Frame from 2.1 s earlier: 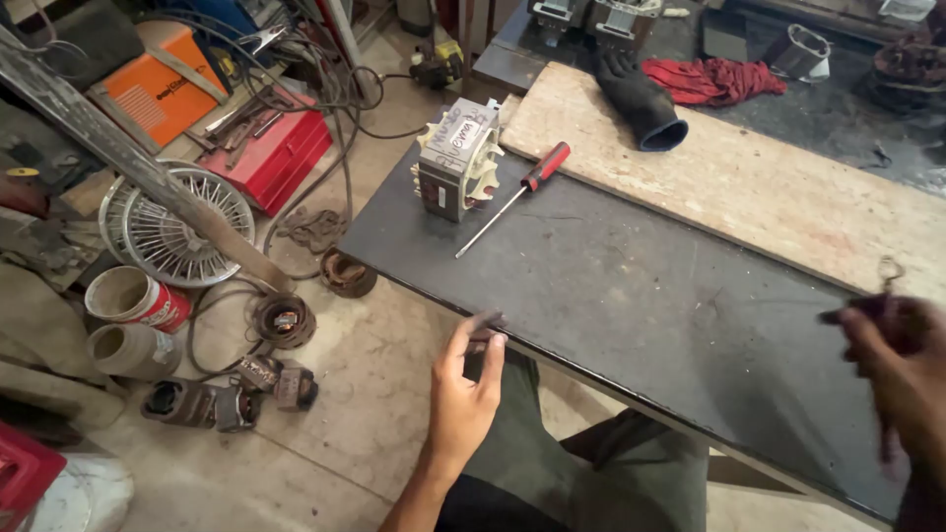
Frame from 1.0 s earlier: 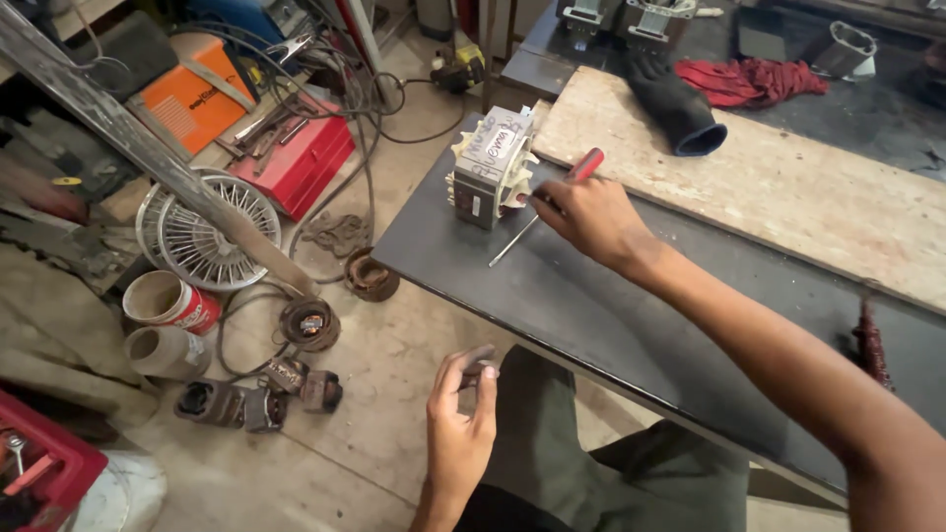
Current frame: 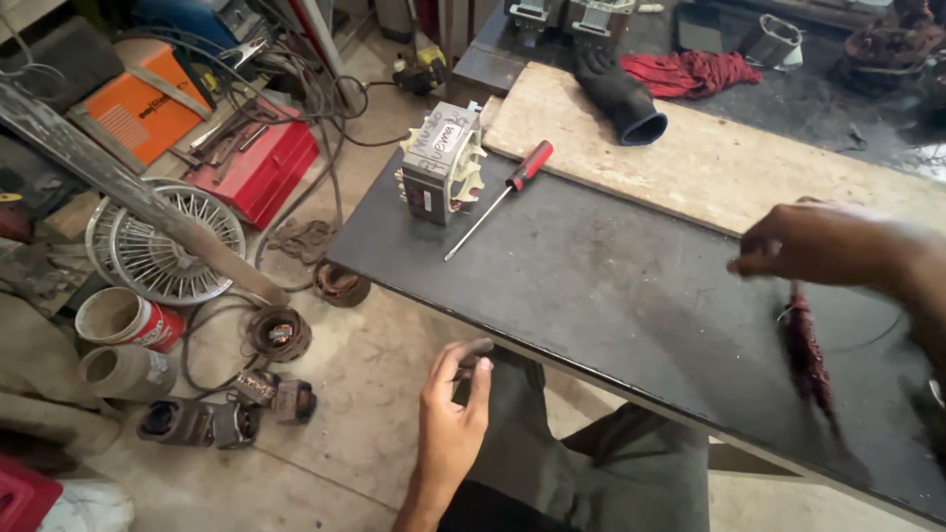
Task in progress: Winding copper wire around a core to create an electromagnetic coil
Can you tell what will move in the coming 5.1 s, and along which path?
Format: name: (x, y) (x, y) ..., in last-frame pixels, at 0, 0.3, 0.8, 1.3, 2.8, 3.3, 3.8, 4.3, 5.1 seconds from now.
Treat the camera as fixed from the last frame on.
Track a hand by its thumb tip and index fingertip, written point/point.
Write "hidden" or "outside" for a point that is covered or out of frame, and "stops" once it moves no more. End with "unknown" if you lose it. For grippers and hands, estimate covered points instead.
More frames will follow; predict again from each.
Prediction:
red copper wire coil bundle: (809, 355) (809, 355) (809, 355) (809, 355) (809, 355) (809, 355) (809, 355) (809, 355) (846, 435)
left hand: (482, 363)/(490, 346) (467, 366)/(475, 349) (439, 358)/(446, 343) (431, 366)/(440, 351) (437, 366)/(445, 350) (473, 367)/(482, 349) (642, 429)/(639, 379) outside (425, 461)/(427, 426)
right hand: (733, 272)/(751, 277) (547, 255)/(533, 196) (505, 204)/(525, 201) (590, 126)/(609, 139) (475, 174)/(504, 170) (744, 237)/(773, 233) (554, 528)/(535, 508) unknown

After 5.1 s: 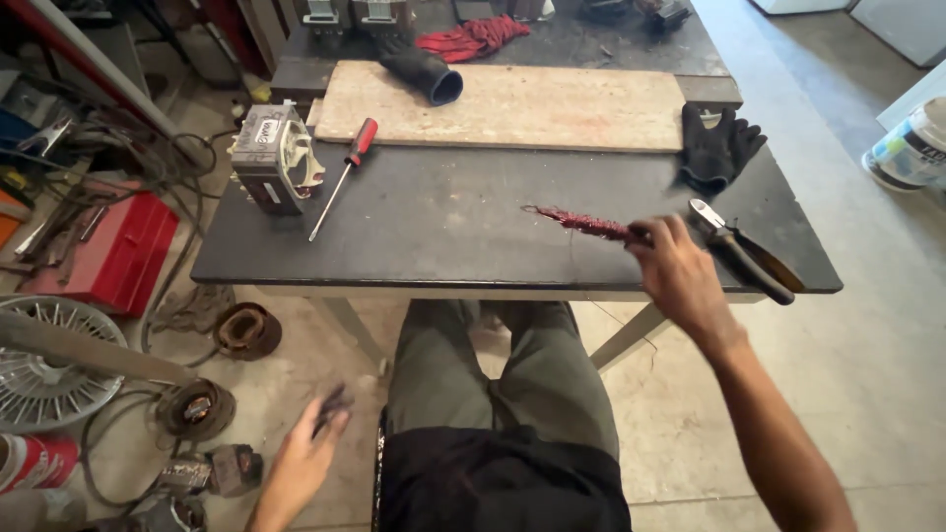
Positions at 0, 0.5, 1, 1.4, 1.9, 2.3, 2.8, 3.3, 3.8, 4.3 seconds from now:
red copper wire coil bundle: (594, 226) (526, 384) (527, 424) (523, 441) (501, 407) (502, 408) (491, 407) (484, 412) (482, 414) (474, 414)
left hand: (344, 413)/(342, 389) (511, 410)/(509, 354) (501, 430)/(517, 405) (493, 428)/(511, 400) (462, 402)/(470, 381) (469, 412)/(484, 381) (467, 409)/(476, 388) (457, 407)/(466, 380) (457, 408)/(468, 381) (447, 412)/(459, 384)
right hand: (630, 250)/(638, 226) (580, 386)/(592, 372) (573, 439)/(563, 412) (570, 451)/(535, 466) (564, 444)/(567, 418) (573, 461)/(557, 468) (558, 453)/(550, 450) outside outside (536, 464)/(533, 438)

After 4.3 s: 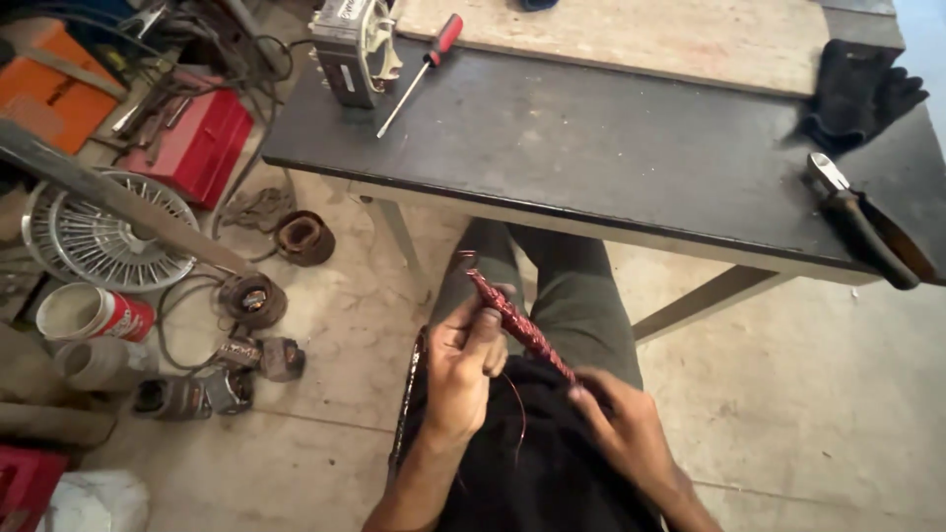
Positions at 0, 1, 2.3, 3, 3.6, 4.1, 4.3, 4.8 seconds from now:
red copper wire coil bundle: (520, 327) (527, 349) (568, 355) (571, 361) (567, 373) (564, 366) (560, 343) (571, 364)
left hand: (495, 314)/(511, 291) (502, 331)/(530, 314) (554, 338)/(568, 324) (561, 350)/(579, 339) (562, 355)/(579, 340) (563, 347)/(579, 335) (563, 340)/(570, 322) (561, 348)/(581, 334)
right hand: (573, 393)/(573, 367) (590, 411)/(595, 449) (583, 396)/(554, 398) (591, 381)/(569, 405) (583, 375)/(561, 409) (584, 382)/(547, 387) (571, 368)/(555, 357) (593, 377)/(551, 396)

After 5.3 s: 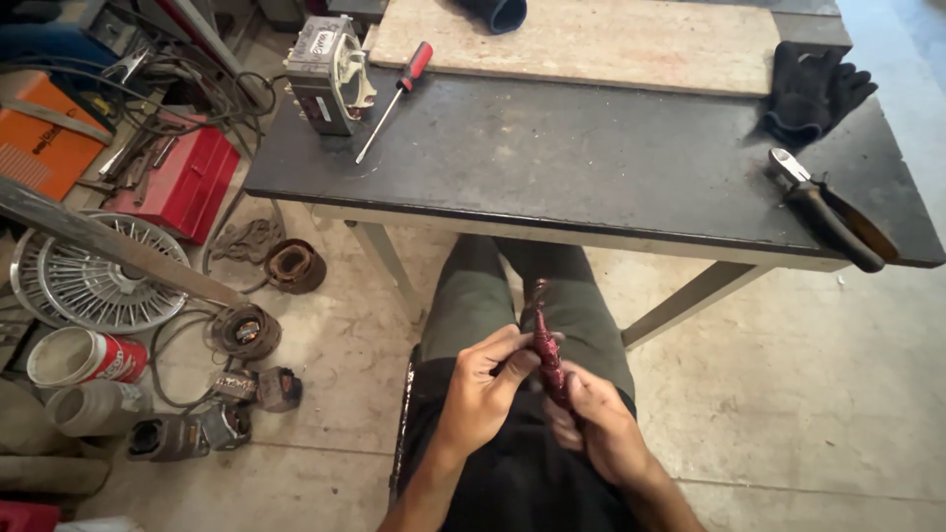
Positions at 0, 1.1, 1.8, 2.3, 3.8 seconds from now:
right hand: (569, 381)/(537, 377) (573, 379)/(536, 398) (568, 381)/(555, 414) (576, 367)/(565, 403) (575, 363)/(544, 387)

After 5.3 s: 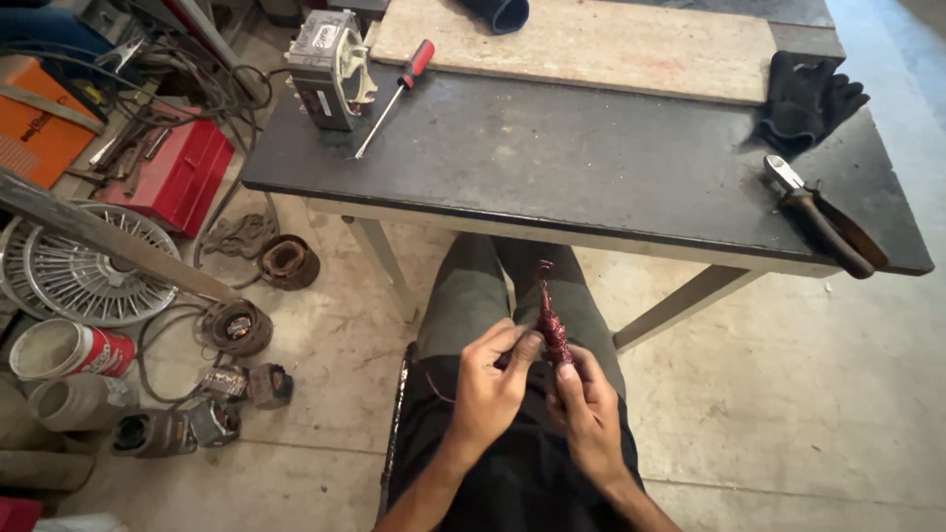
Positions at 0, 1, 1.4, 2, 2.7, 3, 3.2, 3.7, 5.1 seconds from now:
red copper wire coil bundle: (556, 340) (546, 352) (539, 337) (541, 335) (555, 362) (539, 336) (555, 367) (551, 355) (537, 334)
left hand: (537, 336)/(549, 338) (539, 347)/(562, 338) (537, 339)/(547, 329) (544, 343)/(554, 333) (548, 352)/(567, 341) (539, 339)/(549, 328) (548, 358)/(566, 352) (547, 354)/(565, 348) (538, 338)/(545, 331)
right hand: (564, 367)/(550, 353) (565, 370)/(541, 388) (557, 361)/(536, 352) (565, 360)/(549, 367) (570, 363)/(554, 398) (557, 365)/(542, 352) (572, 375)/(546, 402) (572, 370)/(550, 395) (553, 363)/(541, 352)

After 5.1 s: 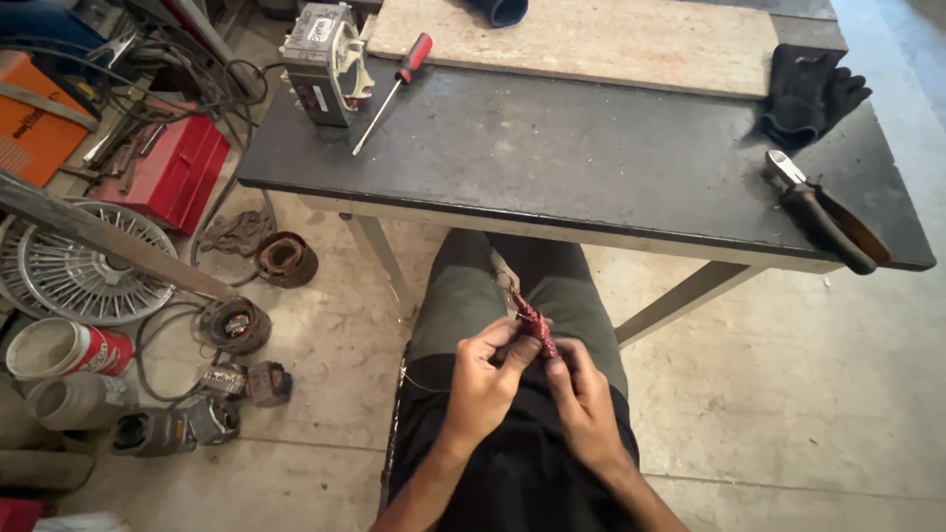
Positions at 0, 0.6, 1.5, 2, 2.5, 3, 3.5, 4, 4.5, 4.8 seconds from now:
red copper wire coil bundle: (538, 331) (544, 331) (545, 351) (573, 338) (576, 333) (571, 354) (550, 334) (558, 360) (560, 360) (540, 328)
left hand: (539, 336)/(546, 328) (540, 337)/(547, 329) (542, 344)/(558, 339) (538, 338)/(544, 327) (543, 337)/(550, 335) (555, 344)/(553, 334) (551, 339)/(554, 323) (558, 364)/(565, 358) (559, 365)/(571, 355) (550, 349)/(552, 342)
right hand: (553, 360)/(541, 348) (557, 361)/(535, 350) (561, 367)/(543, 386) (561, 356)/(582, 343) (571, 358)/(585, 352) (584, 367)/(566, 364) (551, 365)/(548, 346) (572, 367)/(555, 397) (578, 364)/(562, 403) (563, 367)/(550, 352)

